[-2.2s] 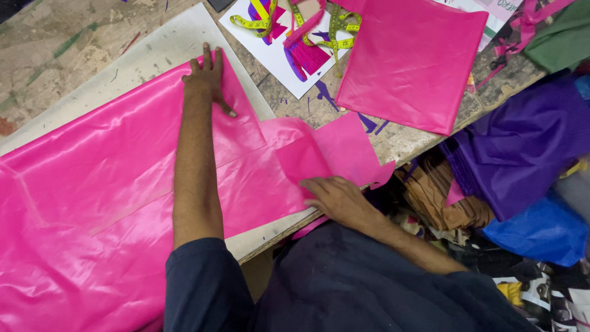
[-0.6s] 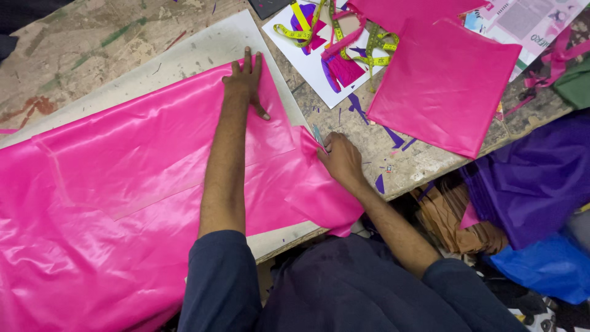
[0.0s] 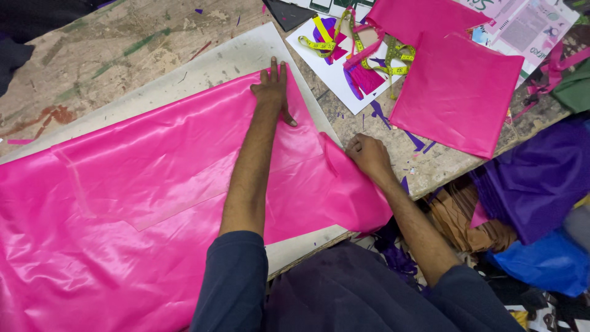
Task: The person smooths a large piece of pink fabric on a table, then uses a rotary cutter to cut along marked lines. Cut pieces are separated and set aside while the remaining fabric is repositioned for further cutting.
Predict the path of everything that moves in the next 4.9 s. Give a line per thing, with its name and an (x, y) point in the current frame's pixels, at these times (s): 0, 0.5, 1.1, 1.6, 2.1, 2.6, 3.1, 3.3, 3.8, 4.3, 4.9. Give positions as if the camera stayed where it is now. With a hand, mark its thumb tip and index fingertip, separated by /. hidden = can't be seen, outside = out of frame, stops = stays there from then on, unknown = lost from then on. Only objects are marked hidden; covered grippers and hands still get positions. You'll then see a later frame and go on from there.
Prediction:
large shiny pink fabric sheet: (129, 231) (127, 230) (129, 228) (117, 240) stops
slim teal craft knife: (356, 147) (383, 130) (379, 143) (299, 71) (313, 106) (328, 142) (325, 135) (319, 119) (319, 122) (334, 163) (344, 142)
left hand: (293, 126)/(282, 61) (297, 128)/(285, 62) (300, 127)/(286, 62) (301, 130)/(288, 64) (301, 135)/(290, 68) (300, 130)/(288, 63) (303, 122)/(307, 105) (317, 143)/(305, 107) (317, 151)/(309, 105) (319, 154)/(308, 107) (309, 143)/(298, 103)
right hand: (348, 152)/(351, 148) (382, 132)/(381, 125) (377, 152)/(380, 137) (303, 82)/(306, 78) (300, 88)/(306, 86) (333, 152)/(338, 152) (330, 143)/(336, 144) (321, 134)/(329, 131) (324, 135)/(328, 133) (344, 173)/(346, 172) (348, 153)/(354, 147)

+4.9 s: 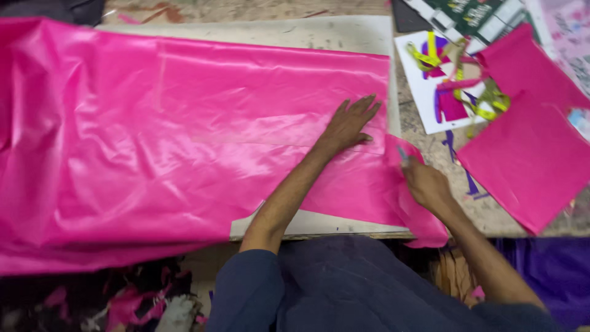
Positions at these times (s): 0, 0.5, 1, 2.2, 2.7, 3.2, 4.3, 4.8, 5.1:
slim teal craft knife: (404, 157) (362, 156) (219, 140) (280, 141) (373, 150) (409, 153) (196, 114) stops
left hand: (370, 143)/(379, 103) (201, 113)/(206, 105) (194, 137)/(202, 106) (206, 125)/(198, 120) unknown
right hand: (403, 168)/(410, 166) (367, 163)/(363, 154) (224, 143)/(215, 138) (284, 146)/(277, 142) (381, 155)/(368, 149) (424, 160)/(403, 151) (201, 119)/(195, 111) stops

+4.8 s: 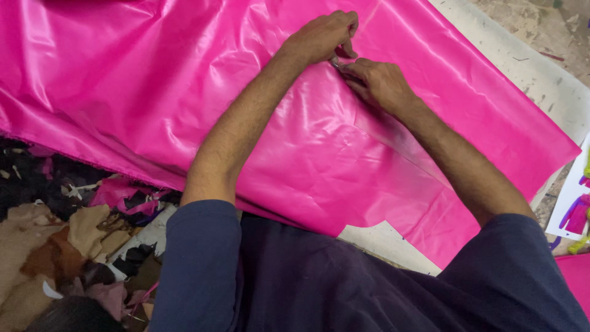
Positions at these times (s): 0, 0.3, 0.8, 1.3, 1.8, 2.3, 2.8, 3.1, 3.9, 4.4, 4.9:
slim teal craft knife: (345, 71) (346, 74) (365, 129) (362, 159) (381, 64) (386, 2) outside (366, 20) (342, 135) (432, 279) (543, 274)
long folded pink panel with curved armhole: hidden hidden hidden hidden hidden hidden hidden hidden (462, 117) (466, 123) (503, 137)
left hand: (351, 59)/(344, 48) (354, 60)/(347, 50) (354, 56)/(347, 44) (351, 52)/(346, 37) outside (380, 1)/outside (391, 12)/(401, 11) (402, 5)/(396, 8) outside outside outside
right hand: (348, 81)/(344, 68) (351, 85)/(348, 72) (357, 126)/(357, 111) (350, 152)/(353, 134) (374, 77)/(389, 58) (383, 21)/(398, 4) (383, 21)/(398, 6) (365, 50)/(376, 36) (328, 144)/(348, 129) (388, 257)/(405, 248) (501, 254)/(512, 250)

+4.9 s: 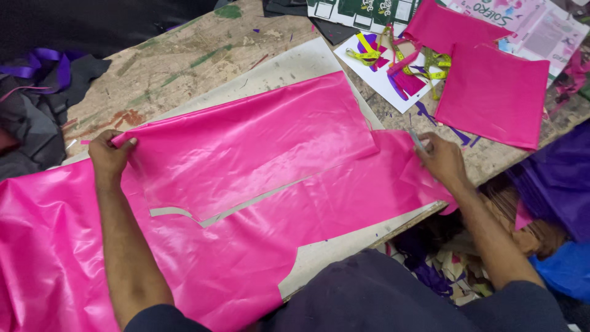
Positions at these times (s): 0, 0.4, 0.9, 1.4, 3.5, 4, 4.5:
slim teal craft knife: (419, 146) (416, 138) (412, 129) (408, 120) stops
long folded pink panel with curved armhole: (254, 143) (238, 131) (227, 134) (215, 73) (215, 90) stops
left hand: (140, 135)/(131, 133) (96, 145)/(93, 141) (81, 139)/(74, 135) (111, 84)/(97, 82) unknown
right hand: (417, 152)/(420, 140) (378, 112)/(381, 87) (320, 86)/(313, 77) (305, 35)/(295, 19) (341, 232)/(336, 232) (351, 271)/(347, 258) (420, 232)/(415, 215)

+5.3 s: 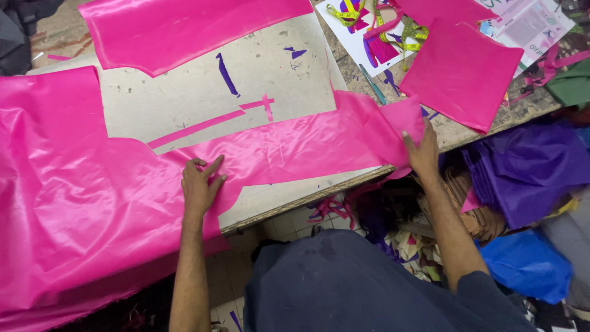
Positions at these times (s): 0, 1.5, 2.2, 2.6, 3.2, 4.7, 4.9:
large shiny pink fabric sheet: (101, 203) (109, 192) (108, 196) (105, 194) (107, 192) (93, 189) (85, 204)
left hand: (227, 179)/(220, 159) (227, 185)/(220, 164) (220, 184)/(213, 163) (219, 184)/(212, 164) (221, 183)/(213, 163) (178, 176)/(176, 175) (75, 199)/(75, 189)
right hand: (398, 139)/(426, 115) (413, 167)/(414, 146) (422, 129)/(437, 107) (419, 164)/(415, 145) (413, 134)/(426, 130) (381, 29)/outside (345, 19)/outside

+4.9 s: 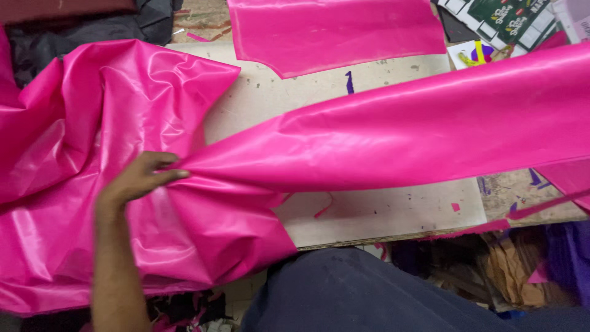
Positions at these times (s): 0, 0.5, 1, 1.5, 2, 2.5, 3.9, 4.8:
large shiny pink fabric sheet: (184, 184) (109, 120) (171, 158) (168, 168) (161, 160) (184, 160) (349, 159) (349, 159)
pink fabric pattern piece: (565, 82) (565, 82) (565, 82) (565, 82) (565, 82) (565, 82) (552, 88) outside
left hand: (180, 178)/(175, 166) (56, 117)/(42, 103) (196, 124)/(192, 111) (198, 140)/(195, 116) (309, 151)/(319, 128) (425, 159)/(416, 134) (414, 224)/(420, 219) outside
right hand: (531, 83)/(549, 57) (391, 94)/(408, 43) (430, 159)/(454, 137) (440, 158)/(466, 135) (434, 152)/(463, 129) (434, 172)/(453, 129) outside outside

